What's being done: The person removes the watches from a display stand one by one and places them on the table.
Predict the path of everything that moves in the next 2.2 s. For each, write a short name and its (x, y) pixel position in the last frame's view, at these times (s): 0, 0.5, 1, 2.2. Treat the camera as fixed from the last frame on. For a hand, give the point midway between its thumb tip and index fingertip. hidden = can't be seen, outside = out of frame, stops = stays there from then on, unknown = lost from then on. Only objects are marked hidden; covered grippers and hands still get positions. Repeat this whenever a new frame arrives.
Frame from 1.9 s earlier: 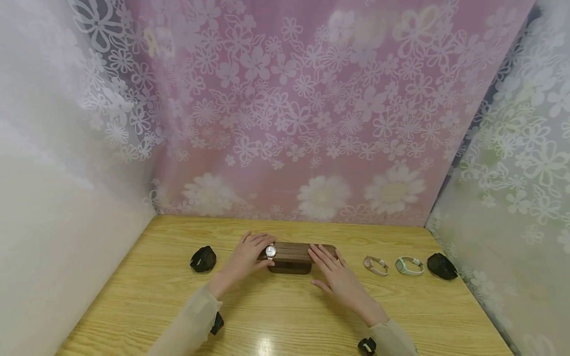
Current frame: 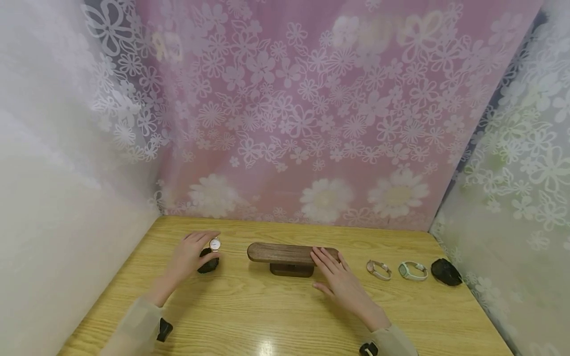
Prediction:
white-faced wristwatch: (215, 244) (185, 245) (182, 254) (182, 260)
left hand: (227, 243) (197, 244) (192, 253) (190, 256)

